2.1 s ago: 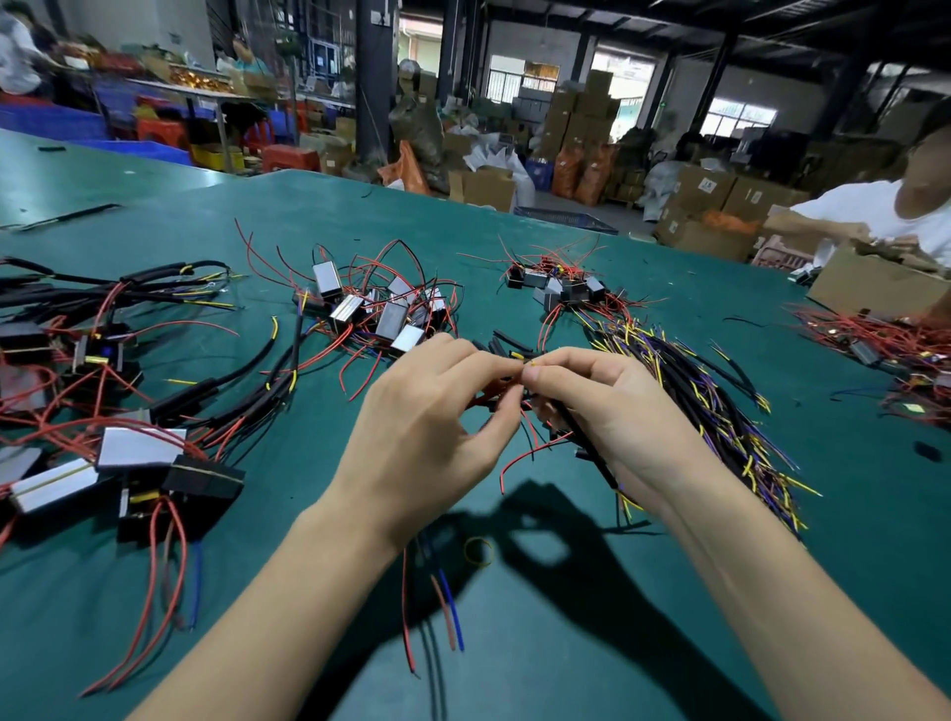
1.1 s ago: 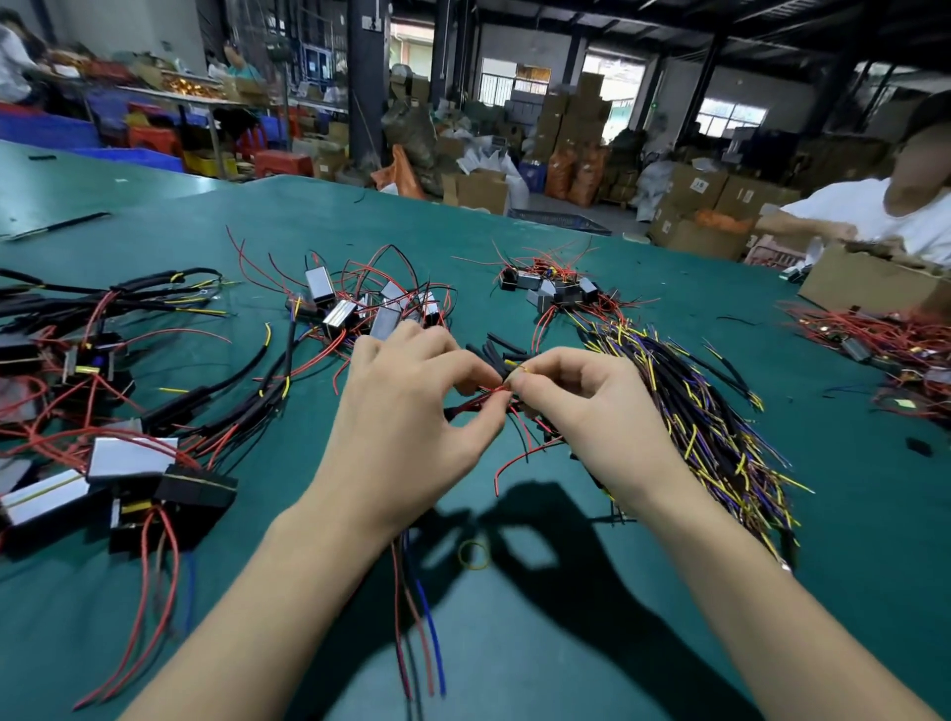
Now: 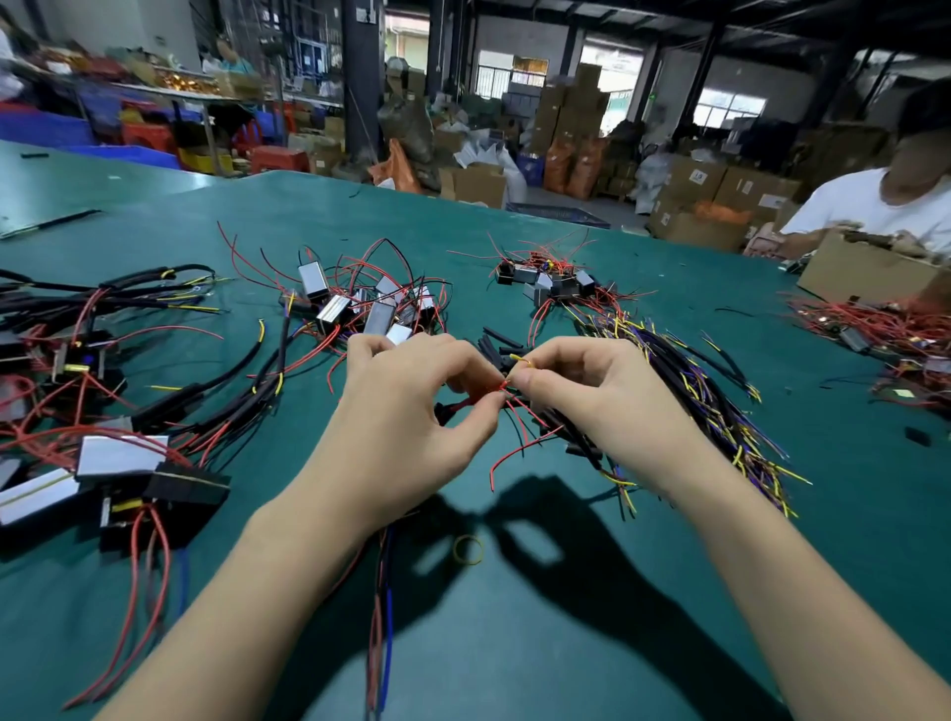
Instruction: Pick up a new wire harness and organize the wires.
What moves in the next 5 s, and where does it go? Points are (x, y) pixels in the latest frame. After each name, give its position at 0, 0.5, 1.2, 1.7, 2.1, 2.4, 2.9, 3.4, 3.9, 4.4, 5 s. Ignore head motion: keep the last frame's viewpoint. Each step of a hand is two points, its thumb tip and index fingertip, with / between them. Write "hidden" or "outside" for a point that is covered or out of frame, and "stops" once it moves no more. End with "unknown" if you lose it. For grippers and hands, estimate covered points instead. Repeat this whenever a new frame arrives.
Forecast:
wire harness with metal modules and black cable: (490, 395) (483, 400) (495, 395) (480, 399) (487, 384) (486, 387) (475, 398) (471, 394) (482, 392) (490, 387) (497, 388)
left hand: (508, 394)/(506, 392) (489, 394)/(485, 388) (487, 375)/(491, 387) (472, 394)/(468, 439) (494, 381)/(486, 379) (491, 374)/(492, 379) (481, 421)/(466, 384) (456, 412)/(444, 400) (489, 397)/(483, 391) (499, 384)/(489, 406) (505, 395)/(501, 395)
right hand: (508, 374)/(512, 386) (495, 390)/(497, 400) (498, 379)/(501, 392) (497, 376)/(501, 389) (500, 366)/(501, 378) (501, 372)/(502, 385) (514, 372)/(517, 385) (515, 373)/(517, 387) (510, 374)/(511, 384) (510, 373)/(512, 380) (512, 382)/(512, 386)

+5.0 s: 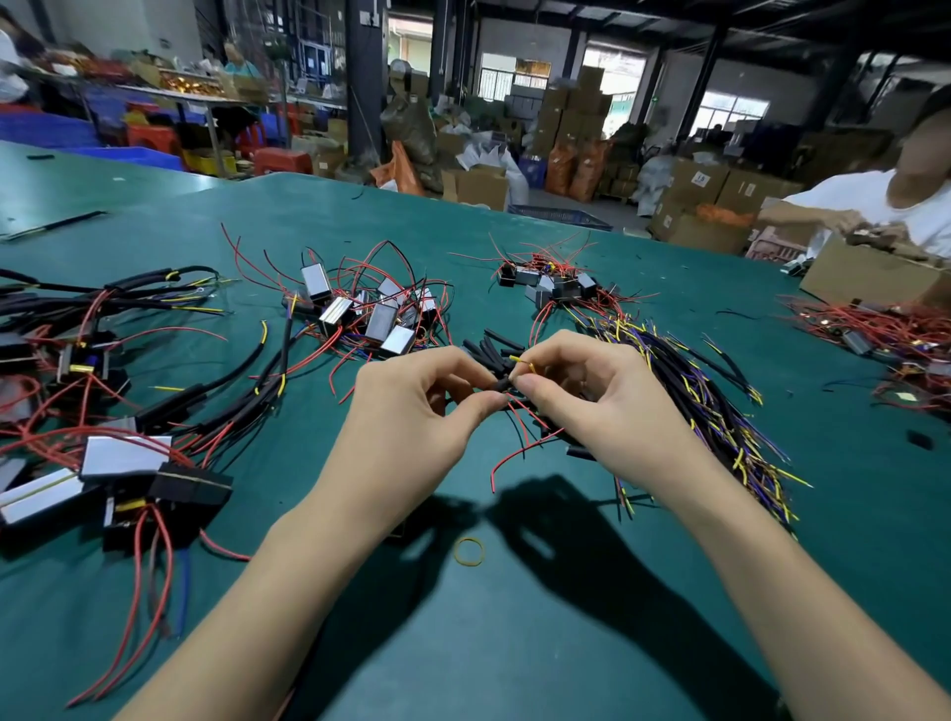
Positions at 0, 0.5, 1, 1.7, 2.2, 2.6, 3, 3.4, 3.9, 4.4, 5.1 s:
wire harness with metal modules and black cable: (498, 388) (514, 396) (521, 391) (517, 396) (519, 411) (499, 439) (545, 460) (525, 461) (518, 458) (526, 458) (525, 450)
left hand: (506, 395)/(502, 395) (508, 403)/(511, 394) (507, 393)/(515, 373) (507, 390)/(502, 394) (513, 395)/(499, 393) (470, 427)/(470, 438) (543, 448)/(542, 444) (495, 452)/(530, 451) (499, 440)/(516, 447) (508, 440)/(517, 440) (508, 429)/(511, 436)
right hand: (513, 382)/(512, 385) (517, 401)/(521, 396) (544, 402)/(551, 401) (536, 404)/(544, 400) (536, 403)/(545, 429) (534, 441)/(539, 445) (543, 460)/(544, 458) (540, 461)/(538, 458) (545, 455)/(541, 451) (542, 461)/(552, 441) (557, 451)/(558, 449)

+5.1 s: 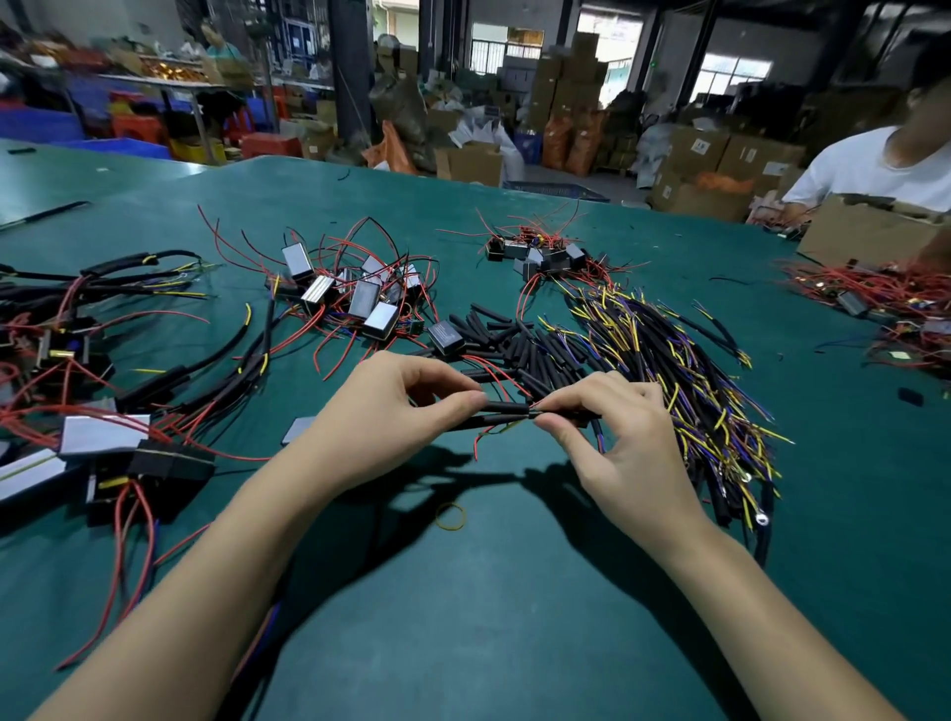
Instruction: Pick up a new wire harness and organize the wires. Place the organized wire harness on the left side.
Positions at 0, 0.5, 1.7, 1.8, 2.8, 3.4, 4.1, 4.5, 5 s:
wire harness with metal modules and black cable: (498, 413) (506, 422) (145, 364) (138, 368) (91, 451) stops
metal module harness with red and black wires: (446, 337) (446, 337) (446, 337) (446, 337) (446, 337) (472, 278) (401, 407) (431, 354) (434, 404)
left hand: (485, 395)/(488, 403) (493, 411)/(492, 418) (68, 454)/(95, 376) (77, 457)/(100, 345) (341, 447)/(313, 365) (413, 378)/(422, 365) (402, 350)/(414, 331) (382, 344)/(358, 308) (390, 344)/(394, 334)
right hand: (535, 416)/(536, 415) (535, 417)/(539, 417) (299, 289)/(299, 280) (274, 302)/(275, 298) (429, 354)/(423, 354) (491, 280)/(469, 278) (404, 305)/(408, 319) (458, 209)/(434, 234) (437, 272)/(423, 294)

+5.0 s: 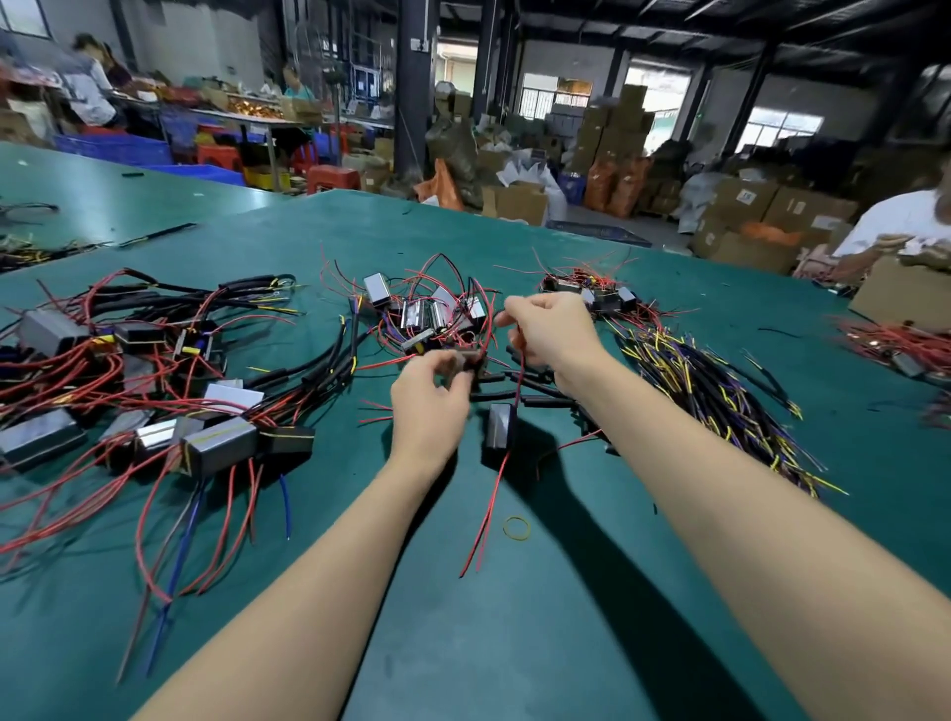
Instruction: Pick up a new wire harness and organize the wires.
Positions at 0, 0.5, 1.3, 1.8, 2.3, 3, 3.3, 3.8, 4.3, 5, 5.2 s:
metal module harness with red and black wires: (499, 427) (543, 400) (545, 450) (539, 478) (534, 474) (523, 493) (539, 493) (544, 499) (532, 525) stops
short black heat-shrink tube: hidden hidden hidden hidden hidden hidden hidden hidden hidden (612, 369) (608, 349)
left hand: (463, 369)/(466, 361) (464, 358)/(458, 331) (583, 383)/(588, 397) (562, 413)/(573, 414) (528, 368)/(521, 373) (519, 357)/(520, 368) (531, 373)/(527, 380) (541, 370)/(554, 375) (533, 375)/(553, 386) (539, 383)/(543, 381) (543, 381)/(549, 381)
right hand: (510, 309)/(498, 328) (573, 253)/(558, 279) (582, 330)/(579, 357) (570, 379)/(572, 404) (617, 367)/(613, 383) (587, 410)/(591, 435) (596, 384)/(593, 380) (533, 421)/(530, 397) (618, 420)/(623, 434) (622, 387)/(610, 382) (617, 360)/(617, 346)

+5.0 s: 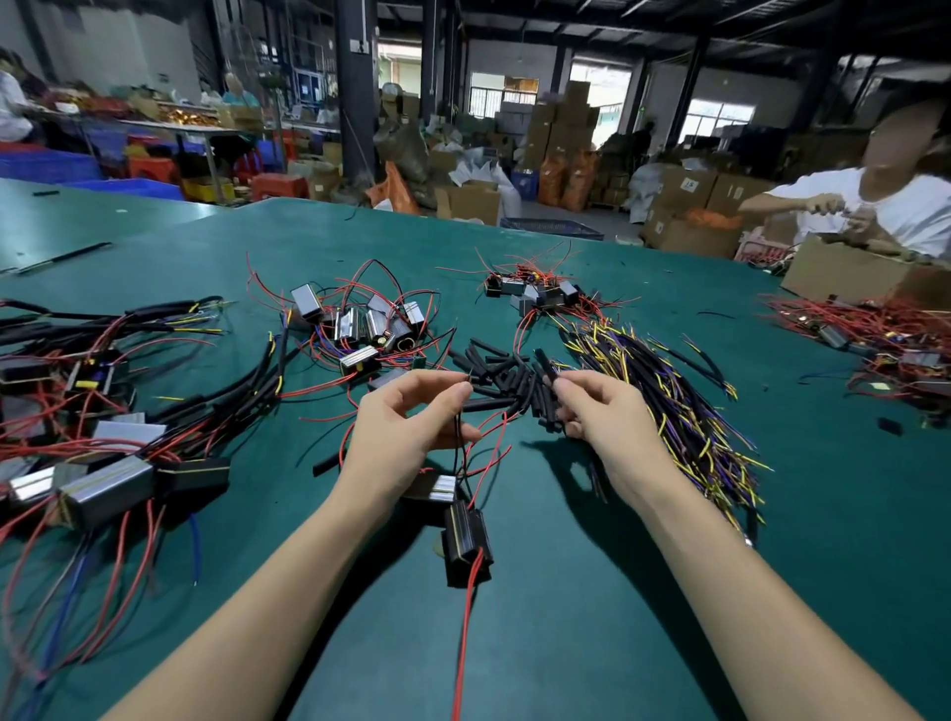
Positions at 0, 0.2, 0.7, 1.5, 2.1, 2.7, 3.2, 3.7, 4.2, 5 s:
metal module harness with red and black wires: (467, 537) (463, 541) (462, 539) (461, 540) (462, 537) (467, 534) (474, 531) (476, 524) stops
short black heat-shrink tube: (547, 367) (535, 348) (531, 365) (520, 380) (505, 386) (502, 405) (519, 407) (498, 431) (504, 415) (483, 415)
left hand: (467, 389)/(470, 386) (471, 386)/(476, 387) (481, 391)/(486, 391) (487, 396)/(488, 396) (491, 402)/(483, 391) (497, 452)/(481, 461) (505, 442)/(498, 447) (510, 447)/(479, 428) (495, 437)/(489, 444) (509, 422)/(506, 440)
right hand: (557, 384)/(546, 380) (545, 359)/(543, 345) (553, 340)/(535, 354) (541, 345)/(529, 365) (518, 351)/(514, 375) (512, 368)/(513, 397) (522, 366)/(541, 406) (497, 399)/(516, 429) (517, 390)/(512, 406) (580, 390)/(575, 409)

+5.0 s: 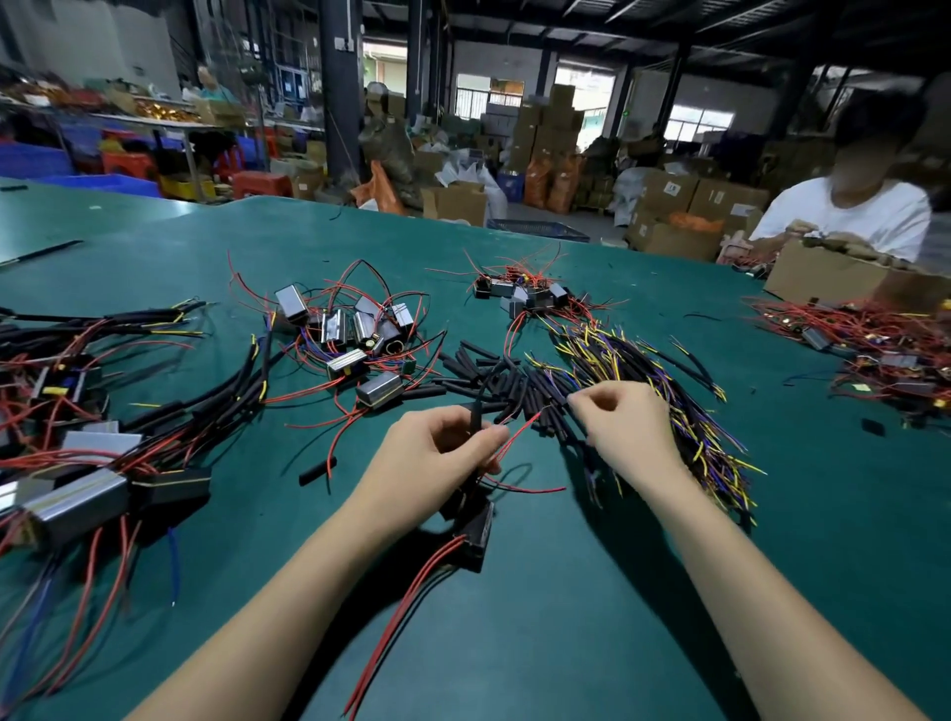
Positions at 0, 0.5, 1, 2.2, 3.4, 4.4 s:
short black heat-shrink tube: (475, 421) (466, 411) (448, 410) (432, 419) (448, 410) (426, 414)
short black heat-shrink tube: hidden hidden (532, 382) (516, 391) (463, 460) (461, 447)
left hand: (502, 428)/(500, 447) (494, 424)/(495, 435) (484, 407)/(496, 406) (485, 416)/(487, 410) (483, 409)/(477, 405) (467, 384)/(478, 399)
right hand: (573, 394)/(568, 413) (524, 397)/(544, 409) (536, 375)/(531, 386) (505, 387)/(499, 399) (461, 441)/(475, 461) (572, 427)/(590, 438)

